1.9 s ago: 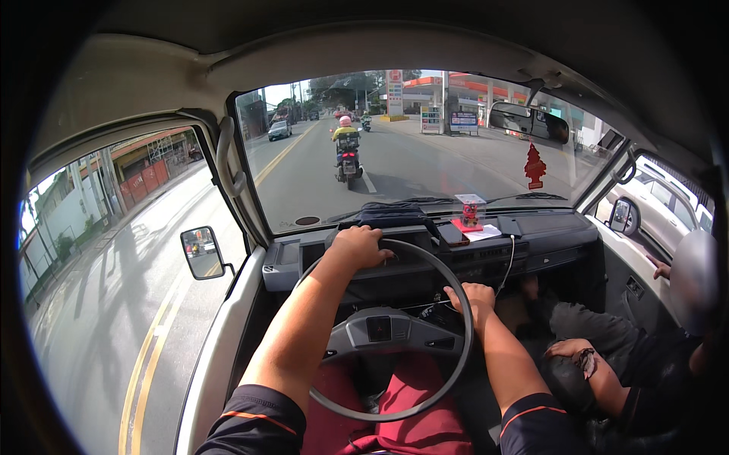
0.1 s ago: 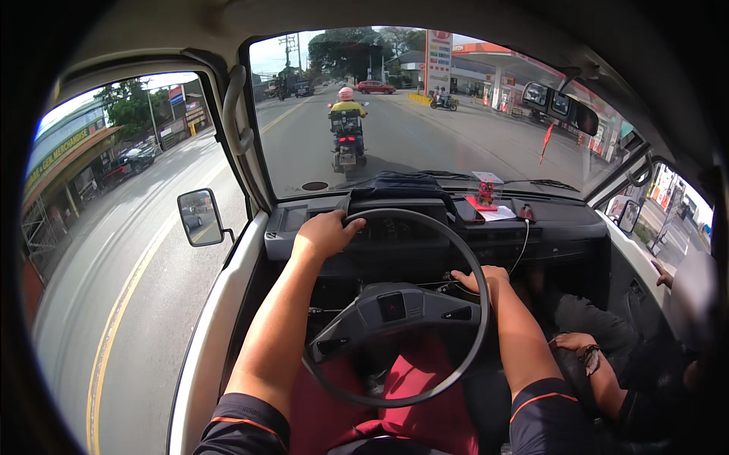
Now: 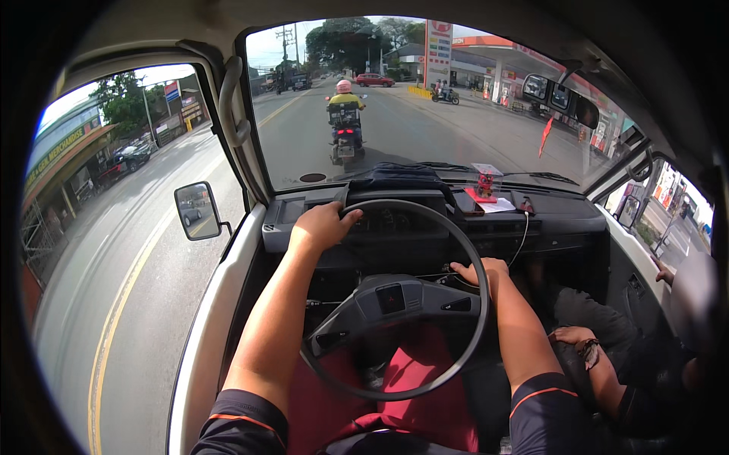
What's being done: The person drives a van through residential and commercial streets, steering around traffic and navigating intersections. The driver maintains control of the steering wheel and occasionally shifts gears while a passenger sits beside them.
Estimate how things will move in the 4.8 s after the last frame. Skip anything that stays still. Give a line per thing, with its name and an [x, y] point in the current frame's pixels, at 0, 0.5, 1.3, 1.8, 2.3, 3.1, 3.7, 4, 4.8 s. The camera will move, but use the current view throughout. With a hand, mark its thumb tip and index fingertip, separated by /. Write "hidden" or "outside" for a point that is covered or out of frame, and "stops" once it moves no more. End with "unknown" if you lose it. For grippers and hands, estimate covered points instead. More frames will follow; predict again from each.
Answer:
left hand: [360, 211]/[337, 213] [349, 213]/[330, 219] [345, 216]/[326, 223] [346, 216]/[327, 223] [348, 215]/[331, 219] [351, 211]/[333, 215] [366, 209]/[348, 210] [377, 207]/[358, 207] [365, 221]/[341, 213]
right hand: [452, 264]/[473, 269] [454, 264]/[473, 273] [452, 269]/[474, 276] [453, 270]/[475, 275] [453, 271]/[475, 273] [448, 278]/[471, 276] [453, 280]/[475, 277] stops

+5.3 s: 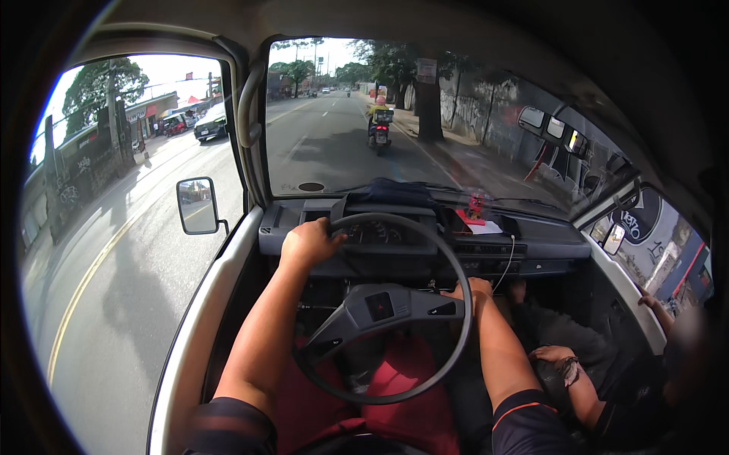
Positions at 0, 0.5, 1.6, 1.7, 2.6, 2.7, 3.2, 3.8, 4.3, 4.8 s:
left hand: [344, 237]/[323, 233] [347, 235]/[328, 231] [355, 232]/[339, 226] [357, 231]/[340, 225] [362, 229]/[347, 224] [365, 229]/[350, 223] [363, 230]/[348, 222] [355, 233]/[339, 226] stops
right hand: [440, 294]/[459, 294] [443, 298]/[459, 292] [449, 296]/[461, 294] [446, 306]/[458, 305] [446, 324]/[453, 322] [445, 321]/[454, 321] [462, 300]/[470, 301] [474, 270]/[476, 280] [472, 277]/[477, 285] [471, 289]/[475, 286]

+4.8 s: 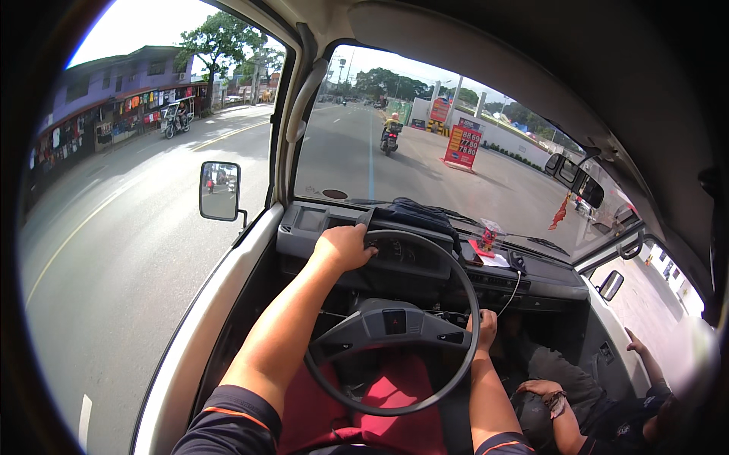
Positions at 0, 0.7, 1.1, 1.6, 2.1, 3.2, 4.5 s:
black gear shift lever: [458, 315] [456, 314] [456, 315] [465, 311] [465, 311] [465, 311] [451, 332]
left hand: [373, 252]/[357, 239] [338, 293]/[319, 248] [320, 335]/[304, 316] [310, 320]/[307, 308] [303, 320]/[303, 310] [305, 340]/[302, 331] [302, 327]/[299, 315]
right hand: [474, 317]/[478, 314] [471, 319]/[477, 315] [471, 317]/[478, 314] [448, 280]/[457, 279] [394, 299]/[398, 301] [388, 300]/[391, 300] [461, 338]/[466, 341]

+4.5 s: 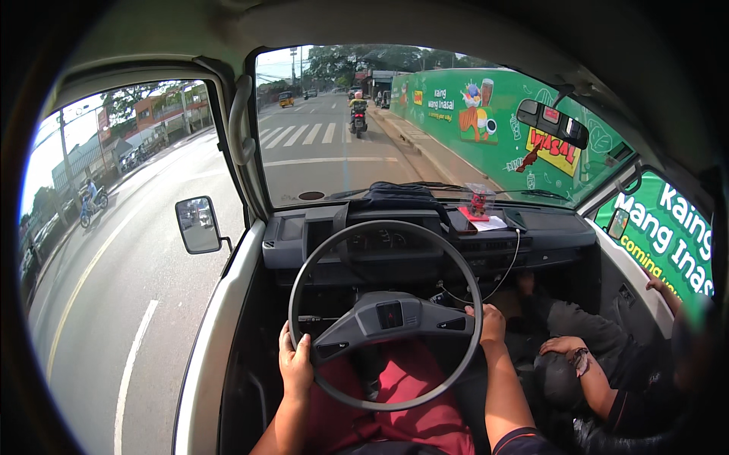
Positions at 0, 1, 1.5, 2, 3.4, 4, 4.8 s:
left hand: [305, 337]/[300, 326] [304, 323]/[300, 322] [303, 320]/[299, 320] [305, 295]/[299, 294] [294, 297]/[293, 296] [296, 300]/[295, 304] [404, 217]/[376, 231]

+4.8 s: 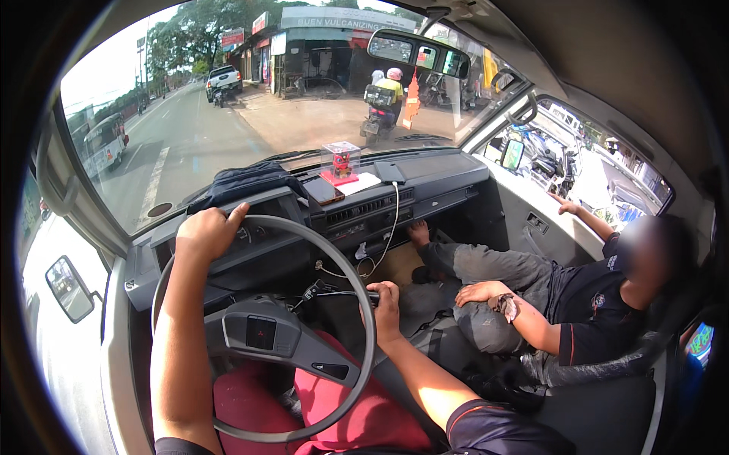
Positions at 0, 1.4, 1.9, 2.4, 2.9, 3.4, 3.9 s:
gray steering wheel: [262, 332] [269, 324] [273, 329] [272, 344] [295, 325] [296, 309] [292, 302]
left hand: [246, 207]/[224, 232] [392, 300]/[366, 289] [190, 307]/[184, 316] outside [213, 346]/[183, 338] [198, 320]/[189, 318] [203, 337]/[197, 337]
right hand: [364, 297]/[371, 286] [415, 256]/[403, 256] [340, 284]/[357, 242] [237, 441]/[203, 415] [334, 334]/[323, 294] [293, 279]/[298, 281] [277, 269]/[289, 259]

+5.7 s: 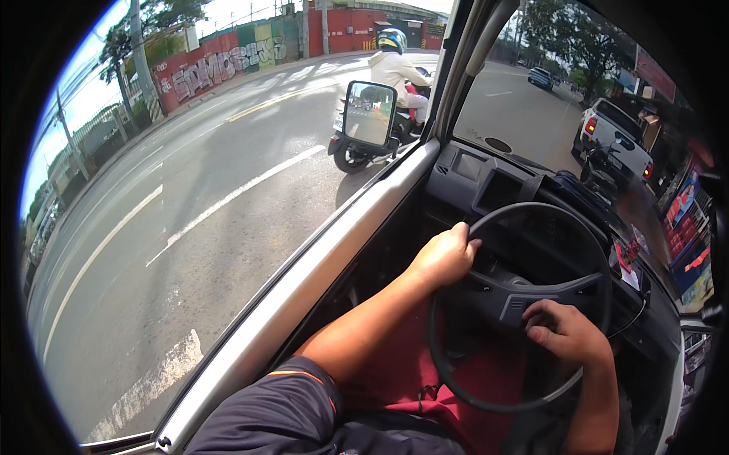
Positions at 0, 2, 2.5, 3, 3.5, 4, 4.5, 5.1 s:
gray steering wheel: [518, 308] hidden hidden hidden [573, 309] [597, 405] [625, 452] [621, 452]
black gear shift lever: hidden hidden hidden hidden hidden [652, 429] [640, 444] [620, 451]
left hand: [481, 240]/[466, 239] [468, 277]/[460, 270] [471, 261]/[460, 248] [479, 274]/[466, 260] [474, 397]/[464, 357] [680, 286]/[652, 254] outside unknown

